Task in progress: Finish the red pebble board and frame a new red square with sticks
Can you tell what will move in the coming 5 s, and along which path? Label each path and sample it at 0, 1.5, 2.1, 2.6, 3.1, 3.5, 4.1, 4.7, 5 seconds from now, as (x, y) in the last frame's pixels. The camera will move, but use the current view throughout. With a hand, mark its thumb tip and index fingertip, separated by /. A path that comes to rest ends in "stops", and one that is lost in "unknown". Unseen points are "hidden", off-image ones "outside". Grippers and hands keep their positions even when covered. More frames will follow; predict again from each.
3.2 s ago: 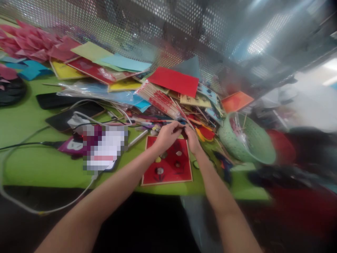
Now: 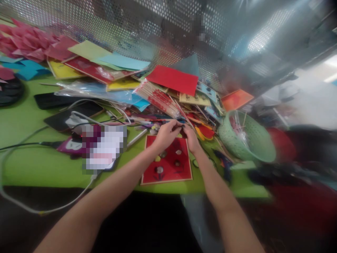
right hand: (182, 126)/(176, 128) (183, 127)/(180, 131) (182, 127)/(180, 131) (183, 126)/(178, 129) (185, 127)/(184, 130) (184, 127)/(183, 128) (183, 126)/(185, 133) stops

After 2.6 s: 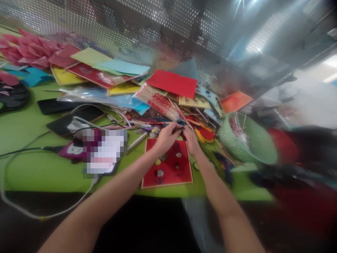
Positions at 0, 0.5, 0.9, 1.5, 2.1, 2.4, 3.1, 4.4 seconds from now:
right hand: (183, 128)/(178, 131) (185, 130)/(183, 133) (184, 129)/(182, 131) (183, 129)/(185, 135) stops

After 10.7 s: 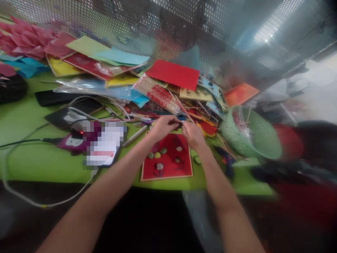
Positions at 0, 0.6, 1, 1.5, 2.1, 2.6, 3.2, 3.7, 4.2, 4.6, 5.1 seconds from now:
right hand: (182, 126)/(180, 129) (182, 125)/(184, 130) (183, 123)/(183, 129) (183, 123)/(186, 130) (182, 124)/(183, 130) (183, 124)/(185, 130) (182, 124)/(183, 128) (185, 124)/(186, 129) (182, 124)/(183, 124) stops

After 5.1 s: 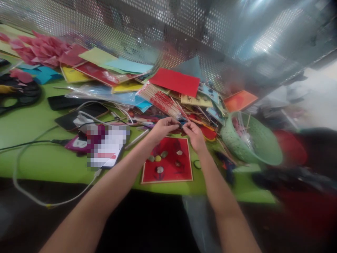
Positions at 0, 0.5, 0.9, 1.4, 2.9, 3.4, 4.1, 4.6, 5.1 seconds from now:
small dark pebble: (179, 124) (180, 125) (179, 125) (178, 123) (180, 125) (181, 125) (181, 125) (177, 123) (158, 116)
left hand: (182, 127)/(179, 125) (181, 129)/(181, 126) (182, 129)/(180, 127) (182, 126)/(178, 124) (181, 128)/(180, 127) (184, 128)/(180, 127) (184, 127)/(179, 127) (182, 125)/(178, 124) (160, 120)/(162, 119)
right hand: (184, 126)/(184, 128) (183, 128)/(184, 134) (183, 129)/(185, 136) (185, 126)/(182, 132) (184, 129)/(183, 133) (186, 129)/(186, 132) (186, 128)/(186, 131) (192, 126)/(192, 128) (193, 126)/(192, 133)

